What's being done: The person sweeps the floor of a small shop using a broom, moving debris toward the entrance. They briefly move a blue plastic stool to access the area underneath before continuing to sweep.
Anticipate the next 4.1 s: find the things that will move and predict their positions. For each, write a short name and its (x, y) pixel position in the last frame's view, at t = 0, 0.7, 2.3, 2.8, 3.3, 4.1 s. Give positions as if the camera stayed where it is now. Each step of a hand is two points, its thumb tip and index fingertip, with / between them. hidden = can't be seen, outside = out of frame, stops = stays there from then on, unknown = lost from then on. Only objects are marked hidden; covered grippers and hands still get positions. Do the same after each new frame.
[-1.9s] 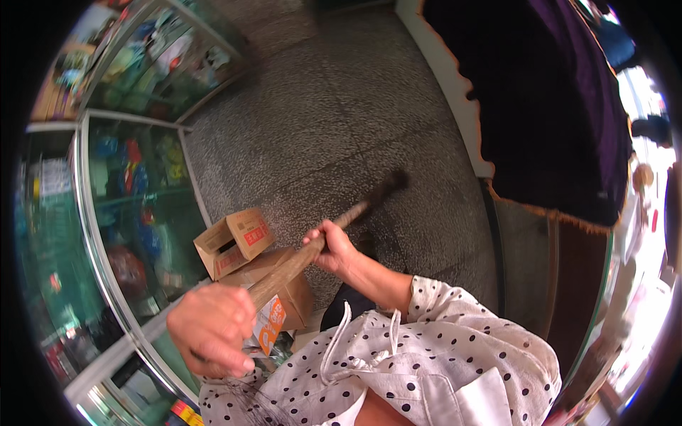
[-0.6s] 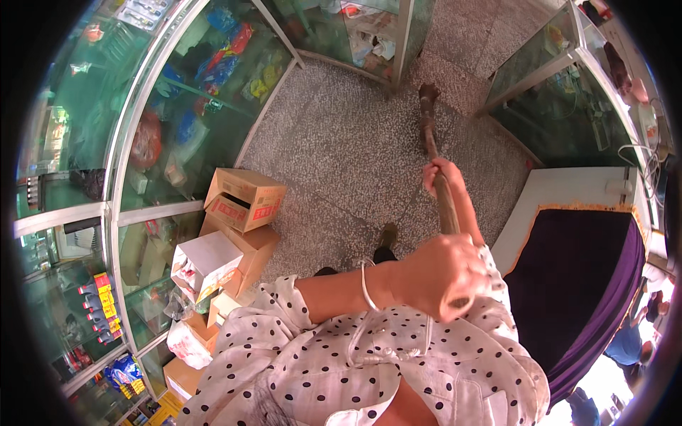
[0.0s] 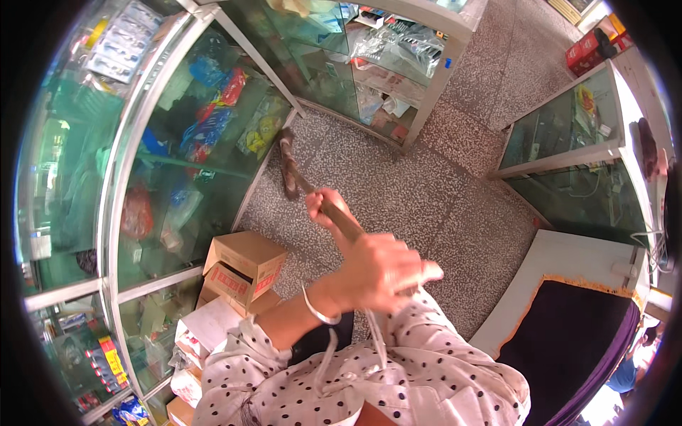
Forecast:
wooden-handled broom: (332, 213) (444, 261) (524, 215) (525, 229) (535, 206) (511, 57)
left hand: (419, 286)/(441, 273) outside/(510, 425) (566, 243)/(575, 235) (556, 250)/(565, 247) (614, 243)/(628, 236) (549, 62)/(570, 66)
right hand: (317, 190)/(322, 194) (435, 250)/(435, 259) (500, 214)/(499, 218) (498, 221)/(499, 224) (484, 203)/(483, 205) (482, 66)/(483, 70)

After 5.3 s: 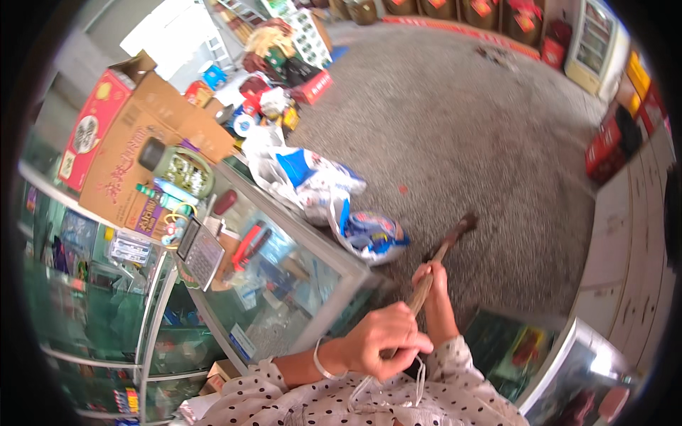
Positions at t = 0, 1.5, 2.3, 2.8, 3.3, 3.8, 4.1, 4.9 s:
wooden-handled broom: (426, 282) (487, 150) (485, 132) (433, 111) (424, 83) (397, 63) (432, 47) (347, 59)
left hand: (412, 345)/(429, 349) (535, 139)/(537, 136) (519, 142)/(518, 130) (467, 77)/(467, 69) (427, 67)/(425, 58) (397, 79)/(398, 73) (445, 68)/(446, 64) (351, 74)/(351, 71)
right hand: (429, 261)/(429, 272) (480, 176)/(478, 180) (478, 150)/(477, 156) (433, 137)/(434, 140) (420, 86)/(421, 90) (406, 48)/(406, 48) (425, 22)/(428, 23) (362, 46)/(361, 44)

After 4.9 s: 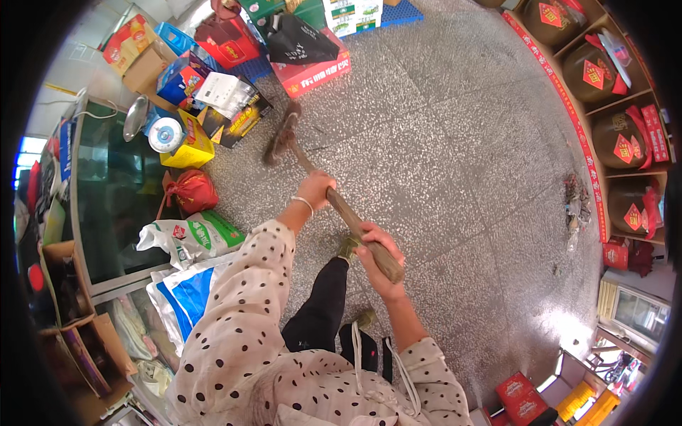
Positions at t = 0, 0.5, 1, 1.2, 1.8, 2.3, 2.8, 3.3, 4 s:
wooden-handled broom: (332, 197) (517, 283) (453, 294) (526, 348) (573, 244) (604, 279) (537, 348) (503, 389) (581, 358)
left hand: (333, 197)/(336, 192) (510, 301)/(516, 300) (426, 292)/(426, 290) (505, 348)/(510, 346) (543, 237)/(546, 234) (580, 284)/(584, 285) (559, 367)/(560, 371) (542, 391)/(544, 390) (624, 362)/(622, 354)
right hand: (365, 255)/(371, 243) (530, 336)/(541, 328) (504, 352)/(511, 348) (559, 391)/(564, 386) (607, 304)/(604, 289) (621, 291)/(627, 286) (510, 360)/(510, 358) (477, 377)/(478, 376) (553, 345)/(554, 345)

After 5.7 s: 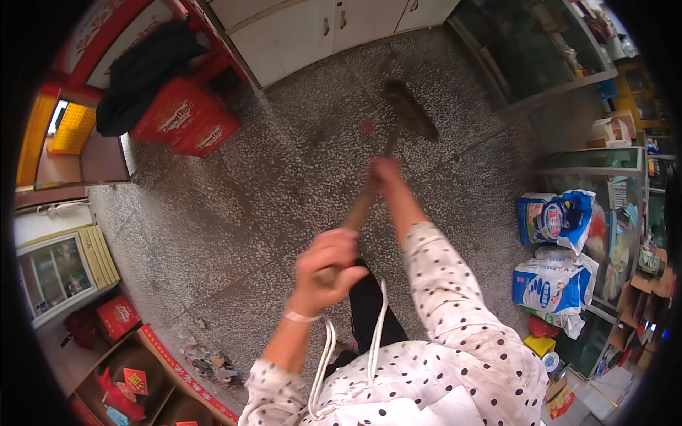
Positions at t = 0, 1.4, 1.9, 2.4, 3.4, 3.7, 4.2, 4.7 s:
wooden-handled broom: (369, 194) (176, 315) (427, 121) (433, 18) (272, 79) (253, 138) (174, 316) (123, 313)
left hand: (356, 280)/(341, 273) (244, 425)/(224, 419) (462, 170)/(429, 154) (541, 11)/outside outside outside (171, 392)/(162, 400) (110, 386)/(111, 392)
right hand: (360, 165)/(361, 168) (185, 286)/(189, 291) (401, 124)/(398, 127) (383, 68)/(384, 66) (231, 131)/(229, 136) (247, 173)/(249, 181) (190, 293)/(192, 293) (150, 283)/(152, 284)

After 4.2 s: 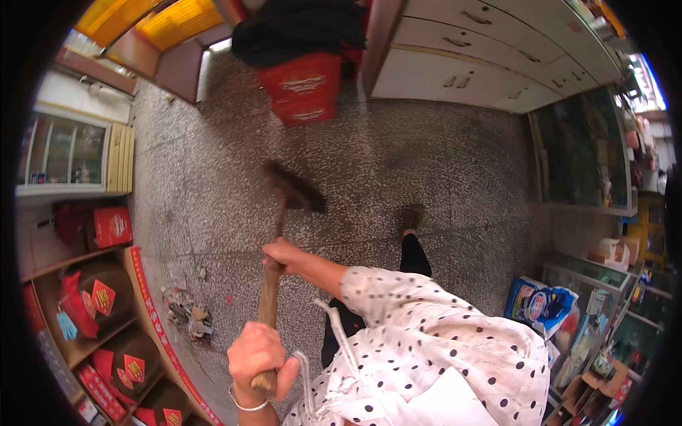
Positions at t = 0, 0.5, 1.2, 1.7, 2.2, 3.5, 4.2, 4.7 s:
wooden-handled broom: (273, 272) (205, 247) (117, 181) (138, 191) (125, 297) (158, 399) (130, 353) (113, 359)
pile of mixed litter: (190, 316) (190, 316) (190, 316) (190, 316) (190, 316) (190, 316) (181, 314) (176, 210)
left hand: (306, 353)/(285, 361) (198, 340)/(186, 344) (74, 200)/(68, 211) (100, 202)/(94, 212) (122, 307)/(104, 304) (173, 380)/(172, 380) (141, 336)/(143, 336) (124, 341)/(122, 339)
right hand: (266, 250)/(267, 251) (224, 223)/(226, 225) (145, 191)/(147, 194) (169, 187)/(170, 188) (137, 298)/(138, 297) (113, 397)/(115, 390) (101, 363)/(99, 361) (84, 376)/(81, 371)

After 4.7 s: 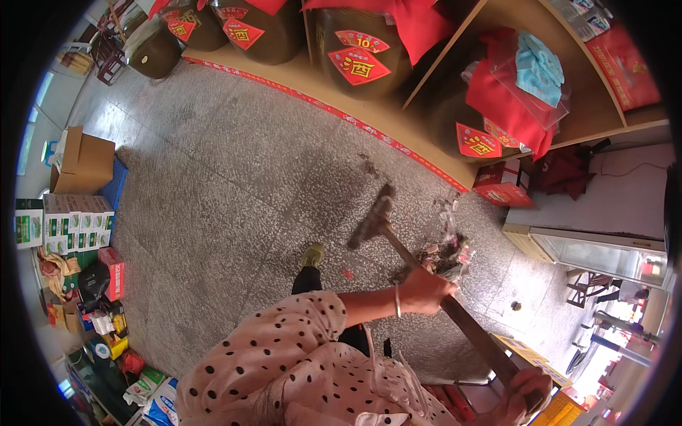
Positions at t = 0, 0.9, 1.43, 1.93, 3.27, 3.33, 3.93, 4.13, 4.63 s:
wooden-handled broom: (448, 302) (444, 266) (352, 275) (427, 330) (451, 407) (459, 409) (513, 346) (536, 342) (543, 312)
pile of mixed litter: (445, 256) (445, 256) (445, 256) (445, 256) (445, 256) (508, 400) (547, 340) (545, 321) (539, 298)
left hand: (434, 300)/(439, 296) (437, 274)/(440, 272) (349, 273)/(349, 268) (426, 330)/(425, 326) (447, 391)/(443, 388) (457, 392)/(453, 388) (491, 332)/(492, 329) (517, 332)/(518, 330) (519, 303)/(520, 302)
right hand: (512, 391)/(519, 387) (462, 315)/(470, 317) (406, 339)/(414, 336) (473, 376)/(478, 374) outside outside (530, 373)/(533, 371) (551, 371)/(555, 369) (567, 345)/(571, 346)

